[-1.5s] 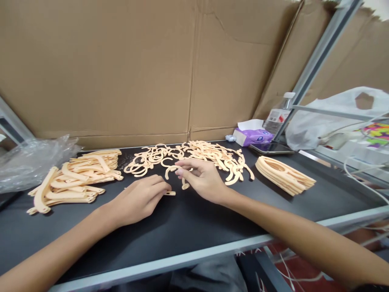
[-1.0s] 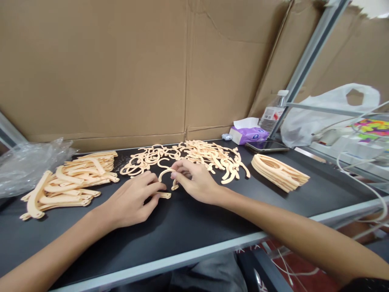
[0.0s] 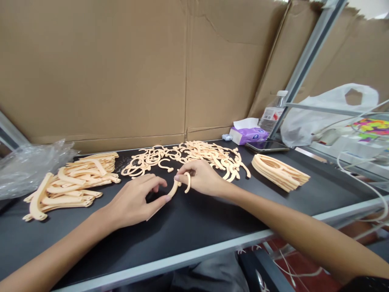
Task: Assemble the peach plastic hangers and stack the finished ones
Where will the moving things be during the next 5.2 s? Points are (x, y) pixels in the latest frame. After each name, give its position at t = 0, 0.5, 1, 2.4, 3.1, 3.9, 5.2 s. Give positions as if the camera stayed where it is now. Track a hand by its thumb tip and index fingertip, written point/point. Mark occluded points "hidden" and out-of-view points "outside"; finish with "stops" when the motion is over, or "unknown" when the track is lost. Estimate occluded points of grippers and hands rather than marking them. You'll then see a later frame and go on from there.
peach plastic hanger arm: (168, 195) (156, 193) (151, 192) stops
peach plastic hanger hook: (187, 178) (175, 176) (176, 166) (174, 170) stops
left hand: (166, 198)/(165, 192) (163, 196)/(165, 192) (163, 194)/(162, 196) (166, 196)/(165, 201) stops
right hand: (177, 178)/(175, 180) (179, 176)/(177, 179) (180, 183)/(179, 185) (172, 193)/(174, 186) (174, 194)/(176, 189) (171, 192)/(175, 188) (170, 190)/(176, 190)

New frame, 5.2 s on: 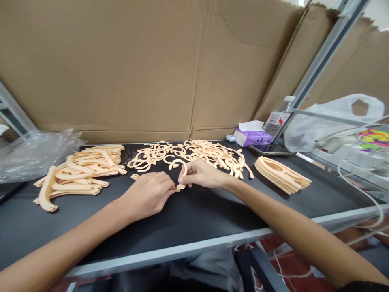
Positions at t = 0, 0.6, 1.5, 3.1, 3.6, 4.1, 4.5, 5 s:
peach plastic hanger arm: (156, 184) (156, 184) (155, 184) (146, 176) (148, 175) (148, 175) (146, 172) (142, 175)
peach plastic hanger arm: (46, 188) (46, 188) (46, 188) hidden hidden (162, 212) (202, 186) (203, 185)
right hand: (177, 183)/(182, 184) (179, 183)/(182, 186) (177, 186)/(178, 188) (181, 173)/(185, 181) stops

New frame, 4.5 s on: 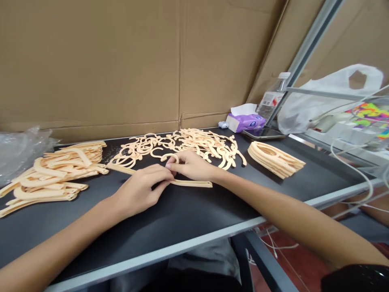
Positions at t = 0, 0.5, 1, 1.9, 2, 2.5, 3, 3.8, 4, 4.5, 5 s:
peach plastic hanger arm: (126, 170) (121, 175) (125, 170) (131, 173) (131, 173) (134, 170) (134, 173) (130, 177) (130, 178) (129, 172) (131, 171)
peach plastic hanger hook: (172, 157) (173, 158) (174, 157) (166, 154) (165, 152) (157, 147) (151, 166) (165, 165) (166, 168) (157, 148) (155, 146)
peach plastic hanger arm: (185, 183) (185, 181) (178, 179) (177, 175) (177, 175) (178, 173) (176, 167) (180, 165) (178, 160) (195, 149) (181, 152)
left hand: (169, 181)/(174, 184) (166, 179)/(169, 172) (164, 178)/(166, 171) (157, 170)/(159, 168) (155, 171)/(159, 169) (154, 166)/(156, 154) (157, 170)/(159, 169) (158, 173)/(160, 174) (157, 175)/(159, 174) (153, 165)/(155, 164) (155, 165)/(157, 167)
right hand: (167, 168)/(170, 174) (169, 168)/(172, 176) (169, 167)/(172, 175) (175, 181)/(170, 165) (176, 180)/(170, 164) (177, 175)/(169, 166) (176, 169)/(167, 165) (178, 158)/(165, 156) (176, 161)/(165, 149) (172, 151)/(174, 149) (169, 165)/(167, 161)

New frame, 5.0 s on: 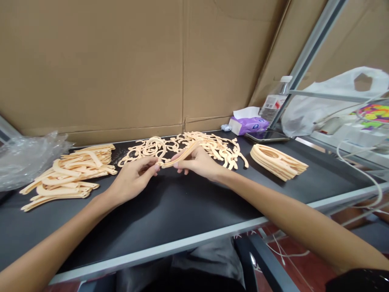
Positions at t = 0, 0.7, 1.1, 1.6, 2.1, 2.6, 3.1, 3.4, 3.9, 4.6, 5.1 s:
peach plastic hanger arm: (139, 172) (143, 174) (144, 175) (146, 176) (147, 177) (146, 178) (145, 179) (144, 181) (141, 182) (134, 171) (131, 169)
peach plastic hanger hook: (160, 148) (166, 154) (164, 159) (165, 169) (164, 170) (166, 171) (167, 173) (159, 176) (159, 169) (152, 148) (149, 139)
peach plastic hanger arm: (184, 154) (186, 160) (189, 160) (191, 159) (192, 162) (192, 162) (191, 164) (189, 163) (187, 164) (182, 160) (176, 168)
left hand: (161, 167)/(162, 169) (162, 171)/(166, 170) (162, 174)/(168, 172) (163, 177)/(171, 173) (164, 179)/(170, 179) (164, 180)/(168, 180) (165, 182)/(169, 181) (165, 183)/(168, 183) (164, 180)/(162, 185) (155, 168)/(157, 168) (153, 162)/(155, 164)
right hand: (173, 166)/(171, 163) (176, 171)/(169, 170) (173, 172)/(171, 170) (172, 169)/(170, 170) (173, 171)/(170, 172) (174, 171)/(171, 173) (175, 174)/(170, 177) (172, 173)/(170, 177) (175, 172)/(172, 176) (187, 137)/(186, 149) (171, 171)/(172, 169)

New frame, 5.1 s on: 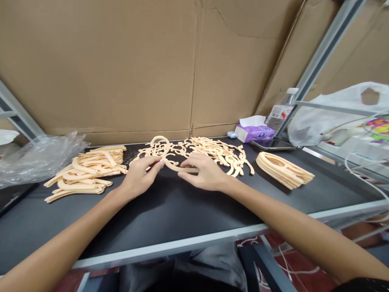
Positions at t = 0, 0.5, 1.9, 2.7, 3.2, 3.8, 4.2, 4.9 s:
peach plastic hanger arm: (145, 169) (151, 168) (151, 174) (148, 177) (148, 177) (148, 177) (148, 177) (143, 181)
peach plastic hanger hook: (162, 142) (170, 139) (171, 157) (169, 157) (169, 157) (169, 157) (169, 157) (167, 159)
peach plastic hanger arm: (185, 170) (186, 164) (186, 172) (188, 172) (188, 172) (188, 172) (188, 172) (187, 182)
left hand: (164, 163)/(165, 165) (155, 156)/(158, 161) (167, 173)/(168, 173) (181, 206)/(182, 182) (179, 200)/(185, 187) (179, 196)/(185, 186) (183, 189)/(186, 187) (191, 181)/(192, 185)
right hand: (180, 172)/(181, 171) (186, 160)/(186, 165) (186, 168)/(185, 171) (187, 213)/(181, 190) (190, 225)/(183, 193) (190, 225)/(183, 193) (189, 226)/(184, 194) (220, 157)/(210, 161)

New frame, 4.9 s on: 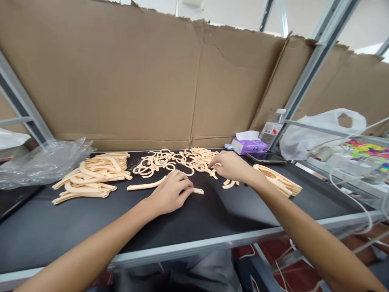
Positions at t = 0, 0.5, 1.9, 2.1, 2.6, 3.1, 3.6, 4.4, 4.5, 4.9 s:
peach plastic hanger arm: (150, 186) (137, 189) (139, 187) (141, 185) (136, 186) stops
peach plastic hanger hook: (171, 167) (162, 170) (163, 172) (163, 171) (159, 170) (159, 170) (159, 170) stops
peach plastic hanger arm: (188, 189) (183, 185) stops
small peach plastic hanger clip: hidden (211, 172) (198, 160) (197, 162) (194, 169) (195, 182) (196, 184) (198, 186) stops
left hand: (192, 189)/(193, 192) (185, 185)/(185, 188) (184, 188)/(186, 191) (185, 188)/(186, 192) (185, 186)/(182, 189) stops
right hand: (219, 167)/(209, 170) (214, 173)/(209, 175) (197, 162)/(194, 168) (189, 174)/(188, 180) (194, 171)/(192, 173) (197, 180)/(199, 187) (196, 181)/(199, 188) (198, 183)/(200, 190) (198, 183)/(201, 191) (197, 184)/(203, 192)

